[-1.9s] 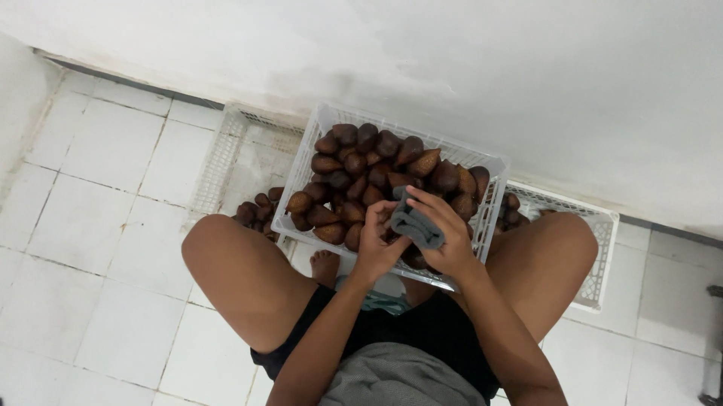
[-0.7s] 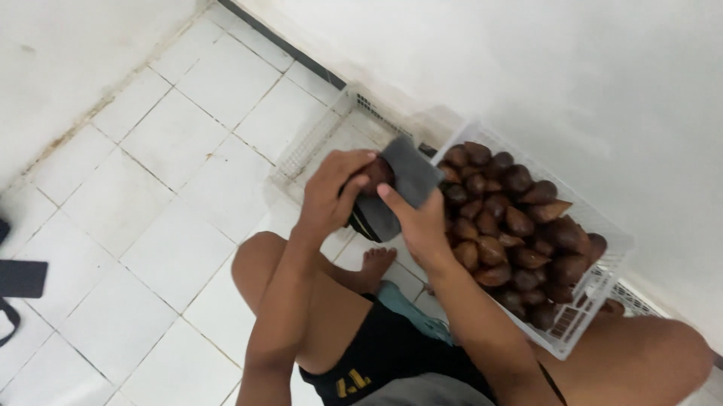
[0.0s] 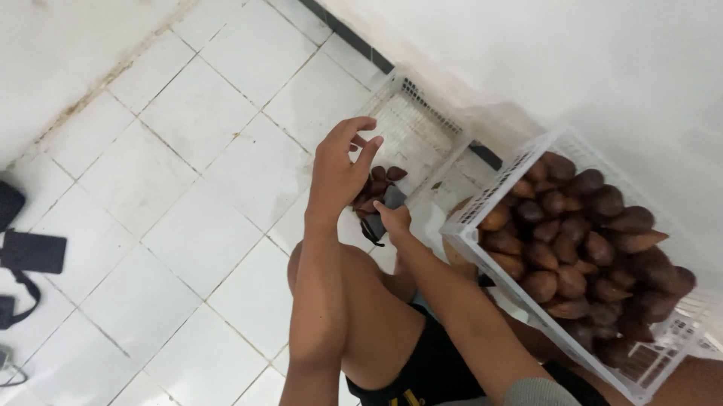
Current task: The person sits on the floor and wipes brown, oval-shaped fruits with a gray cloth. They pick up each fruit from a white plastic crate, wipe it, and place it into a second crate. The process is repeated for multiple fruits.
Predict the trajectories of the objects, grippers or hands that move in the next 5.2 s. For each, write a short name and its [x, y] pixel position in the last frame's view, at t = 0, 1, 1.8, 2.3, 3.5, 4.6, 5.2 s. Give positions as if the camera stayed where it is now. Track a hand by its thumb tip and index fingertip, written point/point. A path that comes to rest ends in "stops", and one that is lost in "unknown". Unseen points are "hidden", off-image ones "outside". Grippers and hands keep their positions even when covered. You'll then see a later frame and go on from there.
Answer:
gray cloth: [385, 210] [383, 187] [644, 249] [700, 290] outside [659, 318] [664, 309]
brown oval fruit: hidden hidden [541, 288] [566, 279] [676, 314] [688, 340] [660, 320]
left hand: [381, 137]/[376, 122] [379, 138]/[371, 124] [467, 191]/[469, 181] [568, 293]/[573, 268] [696, 340]/[709, 308] [690, 358]/[702, 342] [665, 337]/[669, 309]
right hand: [375, 202]/[396, 208] [382, 173]/[396, 177] [678, 241]/[684, 230] outside outside [703, 304]/[649, 285] [689, 316]/[656, 292]

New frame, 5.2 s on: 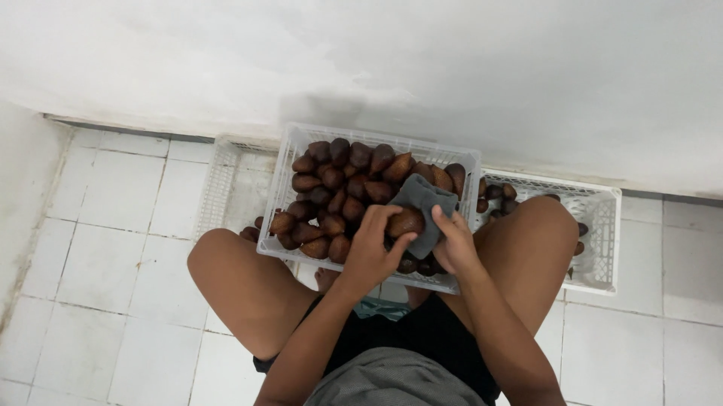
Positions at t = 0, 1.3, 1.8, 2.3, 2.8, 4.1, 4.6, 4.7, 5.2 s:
gray cloth: [427, 209] [418, 217] [423, 215] [419, 218] [424, 212] [430, 211] [441, 218] stops
left hand: [413, 234]/[402, 212] [412, 240]/[407, 234] [395, 231]/[404, 207] [402, 236]/[394, 212] [400, 238]/[395, 216] [403, 242]/[399, 230] [409, 244]/[404, 234] stops
right hand: [442, 203]/[418, 199] [416, 223]/[409, 196] [436, 197]/[414, 198] [430, 200]/[409, 198] [437, 194]/[412, 186] [443, 196]/[417, 188] [446, 210]/[434, 187] [431, 219]/[434, 191] [430, 229]/[434, 207]

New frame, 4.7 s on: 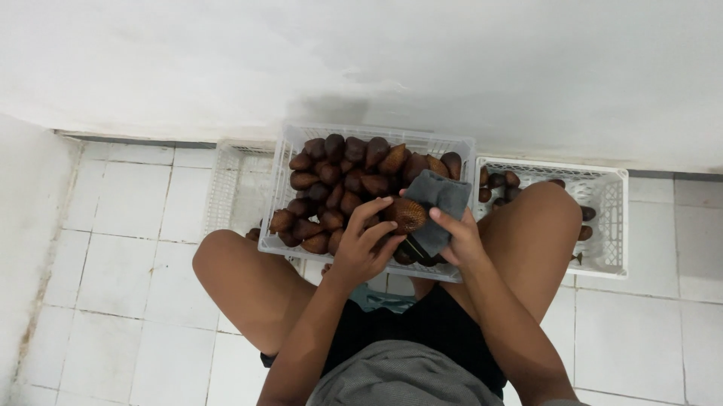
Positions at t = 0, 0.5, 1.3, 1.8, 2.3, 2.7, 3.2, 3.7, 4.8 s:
gray cloth: [436, 208] [434, 213] [626, 210] [591, 245] [543, 239] [523, 224] [560, 218] [643, 198] [418, 189]
brown oval fruit: [407, 214] [406, 216] [597, 195] [577, 232] hidden hidden hidden hidden hidden
brown oval fruit: hidden hidden hidden hidden hidden hidden [546, 217] [624, 206] [386, 201]
left hand: [405, 235]/[398, 224] [406, 237]/[398, 224] [473, 221]/[478, 205] [498, 202]/[508, 191] [497, 204]/[507, 192] [489, 202]/[499, 188] [475, 201]/[485, 186] [607, 235]/[610, 195] [366, 213]/[365, 200]
right hand: [425, 208]/[428, 180] [426, 219]/[428, 197] [625, 209]/[631, 175] [588, 233]/[598, 236] [542, 247]/[550, 240] [503, 240]/[513, 221] [543, 207]/[556, 214] [648, 207]/[643, 176] [400, 219]/[416, 172]

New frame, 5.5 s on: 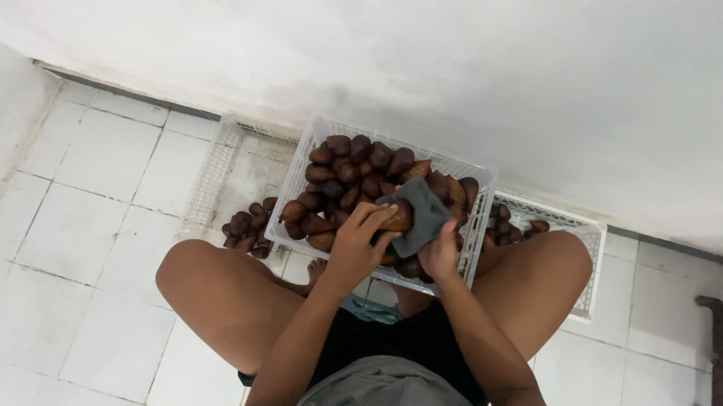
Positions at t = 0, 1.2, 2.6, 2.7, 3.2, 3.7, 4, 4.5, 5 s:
gray cloth: [420, 214] [405, 224] [416, 212] [413, 212] [395, 217] [432, 213] [397, 218] [382, 224] [422, 217]
brown oval fruit: [394, 215] [378, 229] [404, 221] [400, 220] [377, 231] [376, 217] [377, 233] [364, 236] [365, 220]
left hand: [397, 229]/[398, 207] [393, 232]/[394, 215] [409, 240]/[401, 199] [404, 233]/[396, 205] [392, 231]/[395, 205] [379, 228]/[376, 205] [386, 236]/[387, 211] [380, 223]/[388, 208] [368, 224]/[371, 202]
right hand: [457, 216]/[416, 188] [399, 250]/[407, 209] [434, 201]/[408, 194] [434, 202]/[410, 195] [391, 236]/[403, 199] [443, 233]/[441, 187] [398, 229]/[401, 195] [381, 244]/[390, 204] [417, 227]/[424, 203]

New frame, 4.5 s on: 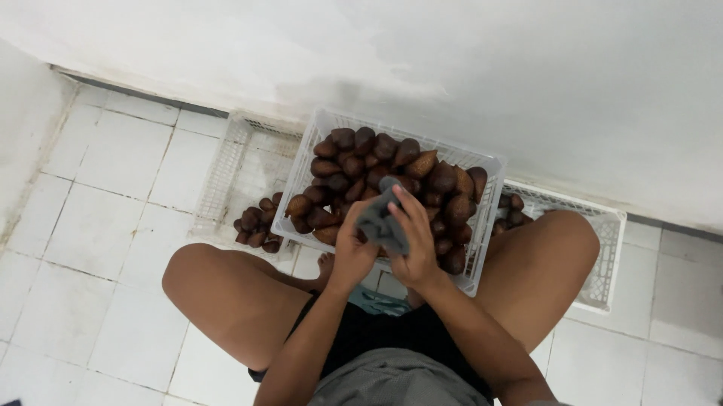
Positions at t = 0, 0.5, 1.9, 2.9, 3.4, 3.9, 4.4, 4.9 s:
gray cloth: [383, 219] [426, 210] [389, 214] [437, 192] [445, 191] [444, 193] [421, 209] [426, 197]
brown oval fruit: [366, 231] [368, 215] [370, 225] [372, 212] [371, 214] [358, 207] [371, 209] [370, 206]
left hand: [382, 217]/[390, 203] [371, 219]/[374, 196] [384, 223]/[385, 200] [383, 221]/[370, 192] [379, 222]/[374, 201] [347, 207]/[355, 191] [361, 211]/[360, 190] [360, 214]/[363, 194]
right hand: [383, 239]/[391, 198] [421, 221]/[428, 197] [394, 239]/[397, 190] [474, 197]/[451, 185] [484, 190]/[461, 178] [483, 190]/[460, 178] [449, 197]/[426, 189] [460, 201]/[437, 180]

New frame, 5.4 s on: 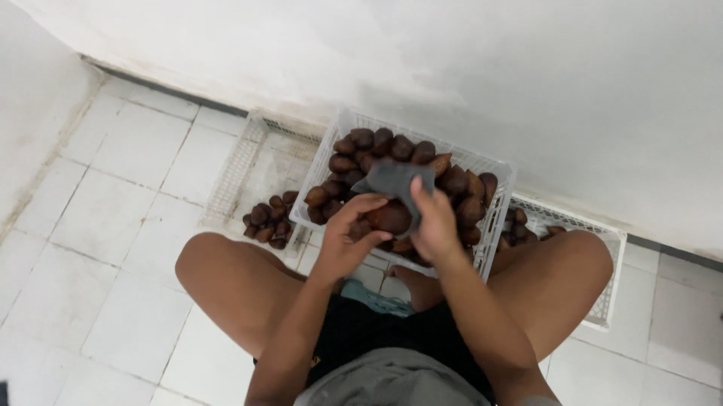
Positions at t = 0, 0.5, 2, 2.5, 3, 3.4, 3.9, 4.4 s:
gray cloth: [398, 186] [461, 193] [396, 200] [401, 200] [396, 195] [392, 201] [382, 182] [313, 177]
brown oval fruit: [387, 217] [363, 218] [379, 217] [374, 197] [374, 208] [357, 196] [354, 206] [285, 175]
left hand: [390, 232]/[384, 202] [354, 230]/[355, 195] [387, 220]/[385, 214] [371, 210]/[357, 197] [377, 216]/[370, 189] [357, 204]/[358, 181] [336, 201]/[356, 190] [291, 169]/[281, 152]
right hand: [415, 181]/[398, 178] [495, 204]/[492, 170] [394, 194]/[393, 188] [420, 180]/[395, 178] [392, 196]/[387, 179] [398, 223]/[409, 170] [399, 166]/[377, 174] [296, 176]/[305, 165]

